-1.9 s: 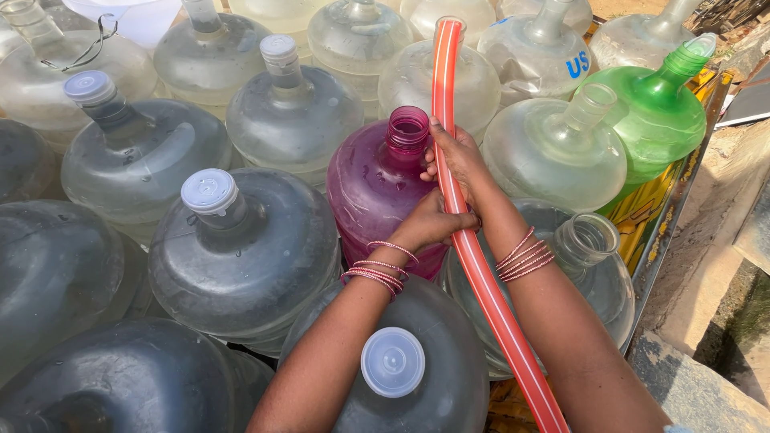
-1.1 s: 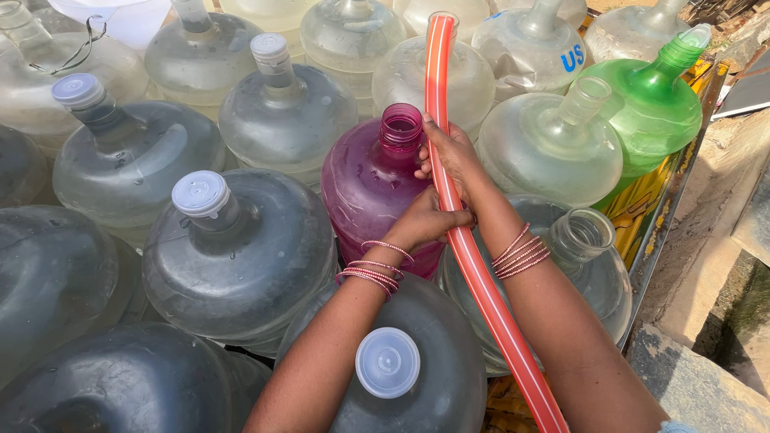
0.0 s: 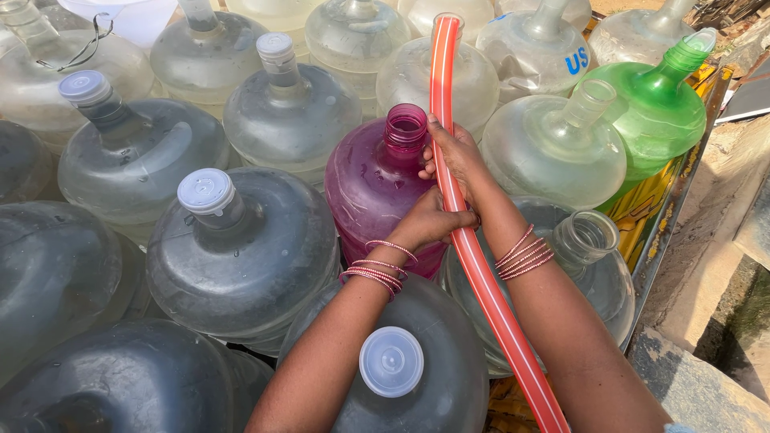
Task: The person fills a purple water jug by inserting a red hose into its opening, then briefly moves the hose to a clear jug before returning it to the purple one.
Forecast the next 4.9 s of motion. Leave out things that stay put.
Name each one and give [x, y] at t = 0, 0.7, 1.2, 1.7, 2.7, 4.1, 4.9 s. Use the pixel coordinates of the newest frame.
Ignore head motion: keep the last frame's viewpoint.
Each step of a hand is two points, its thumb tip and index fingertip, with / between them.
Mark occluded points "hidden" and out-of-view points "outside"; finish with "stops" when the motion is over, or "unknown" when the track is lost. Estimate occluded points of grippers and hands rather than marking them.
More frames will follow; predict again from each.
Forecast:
left hand: [474, 220]/[471, 208] [474, 220]/[472, 199] [474, 220]/[471, 200] [473, 220]/[471, 202] [476, 216]/[473, 189] [475, 218]/[471, 200] [480, 214]/[470, 187]
right hand: [432, 114]/[429, 130] [432, 113]/[429, 128] [430, 114]/[430, 129] [426, 115]/[429, 127] [433, 110]/[431, 117] [430, 118]/[430, 125] [437, 119]/[440, 116]

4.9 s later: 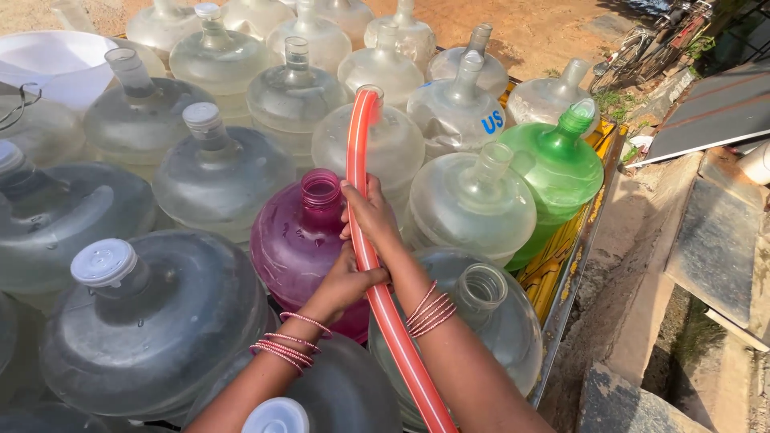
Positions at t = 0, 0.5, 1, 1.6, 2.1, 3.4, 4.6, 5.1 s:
right hand: [344, 182]/[353, 177] [350, 182]/[360, 161] [349, 184]/[363, 160] [338, 191]/[355, 163] [342, 195]/[359, 164] [338, 198]/[347, 192] stops

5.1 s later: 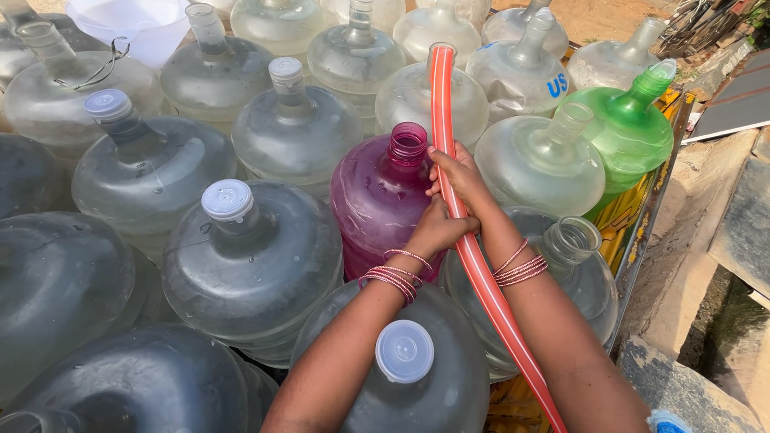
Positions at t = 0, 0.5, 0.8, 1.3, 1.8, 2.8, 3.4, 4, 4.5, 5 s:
left hand: [476, 224]/[466, 208] [475, 224]/[468, 211] [475, 223]/[468, 210] [476, 223]/[467, 208] [476, 224]/[465, 205] [470, 225]/[458, 199] [474, 226]/[463, 201] [473, 225]/[454, 195] stops
right hand: [431, 148]/[434, 147] [431, 142]/[433, 145] [441, 136]/[435, 144] [427, 151]/[435, 147] [424, 165]/[435, 145] [401, 197]/[460, 110] [410, 187]/[455, 112] [399, 186]/[437, 106] [394, 195]/[435, 110] [400, 185]/[437, 111]

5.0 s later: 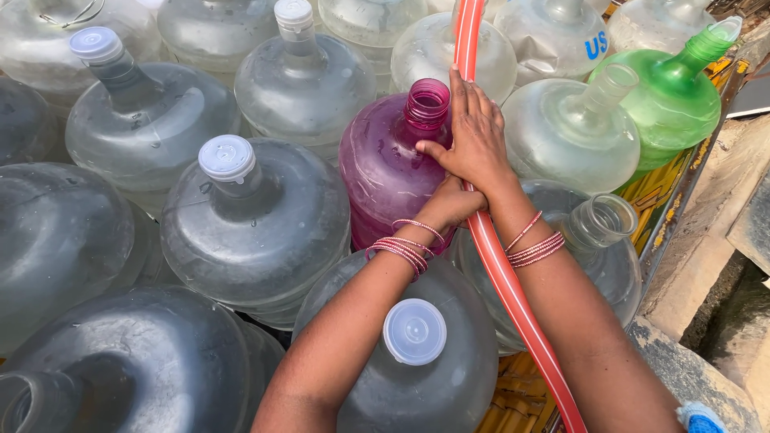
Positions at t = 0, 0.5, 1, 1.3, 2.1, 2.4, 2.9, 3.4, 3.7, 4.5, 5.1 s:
right hand: [415, 151]/[462, 67] [419, 161]/[461, 69] [416, 165]/[462, 69] [418, 146]/[468, 64] [426, 150]/[476, 68] [421, 143]/[476, 71] [421, 157]/[472, 70] [450, 140]/[483, 75] [425, 156]/[489, 79] [450, 145]/[494, 80] [461, 117]/[488, 81]

